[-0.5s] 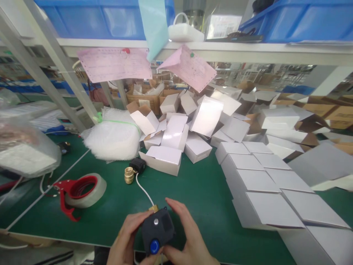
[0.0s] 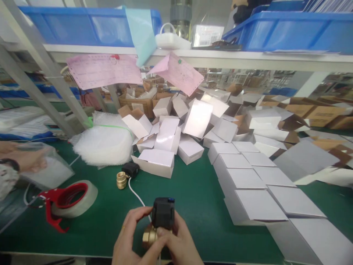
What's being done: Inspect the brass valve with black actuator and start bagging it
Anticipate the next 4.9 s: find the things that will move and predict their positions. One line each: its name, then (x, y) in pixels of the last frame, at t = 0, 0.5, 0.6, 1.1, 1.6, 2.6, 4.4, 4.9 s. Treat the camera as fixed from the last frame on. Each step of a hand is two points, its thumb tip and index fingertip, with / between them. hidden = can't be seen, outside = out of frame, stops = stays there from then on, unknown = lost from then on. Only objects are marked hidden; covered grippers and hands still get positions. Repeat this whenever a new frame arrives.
brass valve with black actuator and cable: (160, 221) (166, 225) (166, 227) (166, 226) (148, 239) (147, 231) (168, 237) (171, 235)
left hand: (158, 231)/(149, 212) (149, 221)/(150, 204) (149, 212)/(153, 201) (155, 202)/(157, 196) (133, 208)/(149, 201) (128, 223)/(140, 200) (166, 236)/(160, 199) (167, 238)/(162, 205)

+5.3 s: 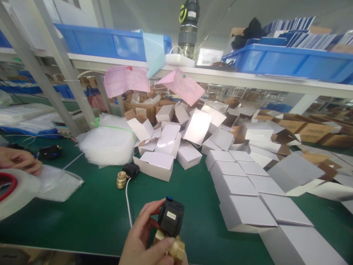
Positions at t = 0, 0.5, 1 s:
brass valve with black actuator and cable: (170, 227) (167, 221) (149, 218)
left hand: (165, 236)/(161, 205) (155, 225)/(156, 197) (150, 205)/(147, 195)

